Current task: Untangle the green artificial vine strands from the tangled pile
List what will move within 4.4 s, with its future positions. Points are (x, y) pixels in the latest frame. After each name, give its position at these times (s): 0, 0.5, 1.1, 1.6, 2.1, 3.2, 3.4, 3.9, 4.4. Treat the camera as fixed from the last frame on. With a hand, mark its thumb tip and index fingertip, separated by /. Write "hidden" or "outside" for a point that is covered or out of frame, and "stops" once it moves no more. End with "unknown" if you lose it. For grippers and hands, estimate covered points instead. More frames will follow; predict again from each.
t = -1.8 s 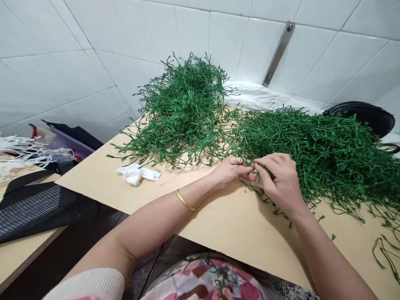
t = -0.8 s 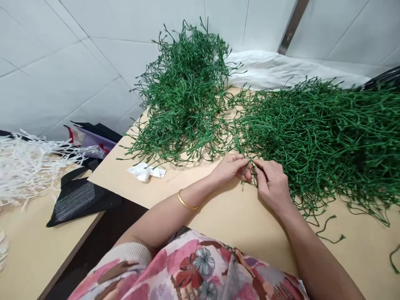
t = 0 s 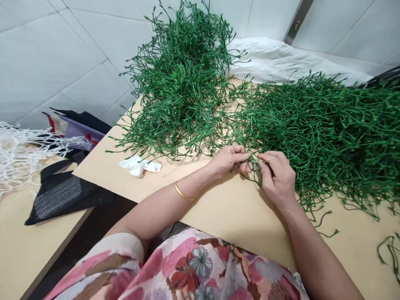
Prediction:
green artificial vine strand: (254, 165) (249, 173) (254, 180) (255, 180) (256, 176) (257, 178) (256, 176) (253, 172) (254, 168)
left hand: (255, 155)/(244, 160) (253, 162)/(242, 161) (257, 168)/(249, 171) (257, 166)/(249, 168) (257, 162)/(244, 164) (259, 166)/(250, 170) (258, 161)/(249, 169) (257, 158)/(248, 169) (250, 146)/(244, 153)
right hand: (264, 164)/(256, 159) (257, 171)/(249, 166) (255, 168)/(249, 166) (256, 168)/(252, 164) (265, 168)/(256, 159) (257, 167)/(249, 166) (258, 167)/(249, 165) (255, 168)/(250, 172) (266, 171)/(258, 179)

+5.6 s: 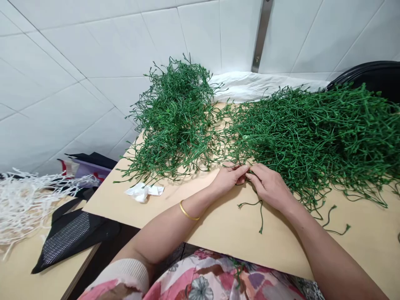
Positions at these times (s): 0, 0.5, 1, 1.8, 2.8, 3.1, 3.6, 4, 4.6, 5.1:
green artificial vine strand: (248, 173) (248, 176) (251, 173) (303, 143) hidden hidden hidden hidden hidden hidden
green artificial vine strand: hidden hidden hidden hidden hidden hidden (249, 167) (248, 172) (252, 182) (247, 178)
left hand: (250, 165)/(243, 179) (253, 168)/(241, 181) (253, 168)/(247, 178) (243, 161)/(245, 170) (234, 156)/(229, 158) (237, 159)/(233, 158) (246, 168)/(243, 168) (246, 171)/(241, 176) (250, 181)/(242, 182) (257, 184)/(241, 183)
right hand: (249, 175)/(247, 178) (250, 179)/(248, 183) (251, 179)/(259, 190) (299, 148)/(303, 142) (261, 178)/(258, 169) (256, 185)/(255, 178) (273, 168)/(263, 162) (257, 171)/(245, 166) (249, 180)/(245, 174) (246, 183)/(239, 179)

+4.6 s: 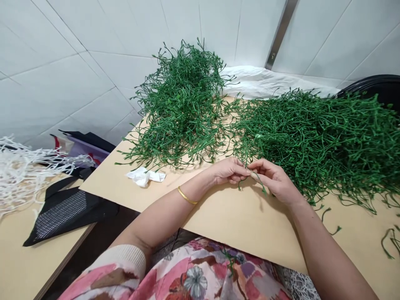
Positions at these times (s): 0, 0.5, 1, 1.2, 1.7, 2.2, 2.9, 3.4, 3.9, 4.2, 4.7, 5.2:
green artificial vine strand: (256, 178) (251, 173) (253, 174) (253, 174) (251, 174) (248, 172) (253, 169) (255, 170) (258, 170) (255, 168) (252, 170) (258, 169)
left hand: (255, 176)/(246, 177) (261, 180)/(244, 177) (262, 178)/(244, 176) (262, 178)/(243, 177) (253, 178)/(242, 175) (259, 177)/(243, 175) (257, 171)/(249, 170) (259, 178)/(249, 178) (256, 167)/(250, 169) (256, 167)/(251, 169) (255, 165)/(250, 170) (252, 167)/(246, 167)
right hand: (253, 175)/(249, 169) (250, 178)/(243, 174) (248, 179)/(251, 176) (246, 180)/(254, 176) (250, 177)/(243, 172) (251, 175)/(246, 173) (256, 169)/(253, 167) (255, 169)/(254, 177) (265, 161)/(264, 168) (258, 167)/(251, 161) (254, 167)/(250, 163) (260, 164)/(260, 175)

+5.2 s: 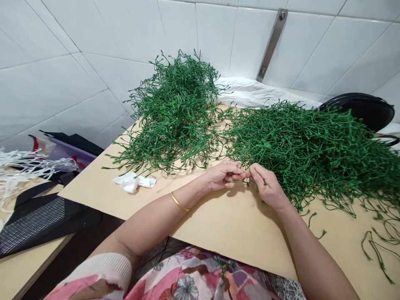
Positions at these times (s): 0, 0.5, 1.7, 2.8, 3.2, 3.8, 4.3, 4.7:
green artificial vine strand: (249, 175) (326, 157) hidden hidden hidden hidden hidden hidden
green artificial vine strand: hidden (229, 177) (221, 177) (224, 176) (225, 176) (226, 177) (235, 177) (242, 178)
left hand: (243, 173)/(238, 172) (241, 160)/(240, 165) (229, 145)/(221, 148) (234, 156)/(234, 158) (231, 156)/(227, 157) (234, 158)/(225, 157) (237, 163)/(230, 162) (245, 172)/(241, 169)
right hand: (251, 170)/(251, 181) (317, 147)/(323, 137) (254, 172)/(253, 168) (257, 163)/(262, 149) (271, 149)/(271, 144) (261, 134)/(252, 118) (244, 168)/(239, 170) (252, 160)/(250, 162)

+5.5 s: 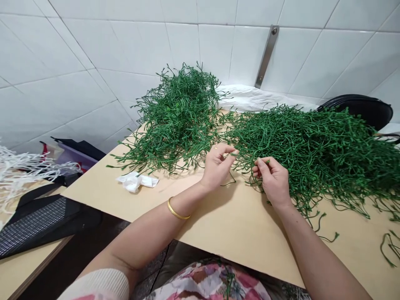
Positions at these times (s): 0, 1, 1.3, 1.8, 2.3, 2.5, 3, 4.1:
left hand: (238, 153)/(238, 156) (244, 160)/(238, 164) (246, 161)/(238, 166) (231, 144)/(230, 157) (236, 150)/(234, 158) (241, 155)/(239, 159) (246, 154)/(244, 149) (242, 158)/(244, 158)
right hand: (258, 160)/(256, 165) (252, 168)/(248, 171) (263, 161)/(261, 169) (263, 163)/(261, 169) (260, 165)/(257, 170) (255, 168)/(252, 171) (244, 175)/(241, 172) (250, 162)/(249, 160)

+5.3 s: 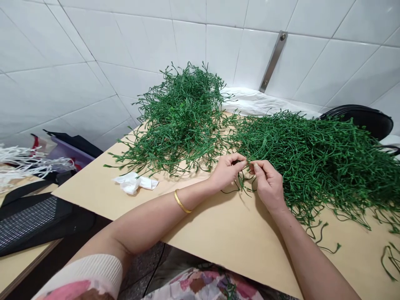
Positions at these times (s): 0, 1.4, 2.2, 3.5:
green artificial vine strand: (241, 180) (240, 183) (241, 185) (243, 190)
left hand: (249, 163)/(248, 165) (251, 167)/(246, 172) (247, 168)/(246, 174) (253, 173)/(251, 182)
right hand: (256, 166)/(250, 168) (254, 170)/(256, 157) (252, 172)/(249, 172) (254, 167)/(251, 176)

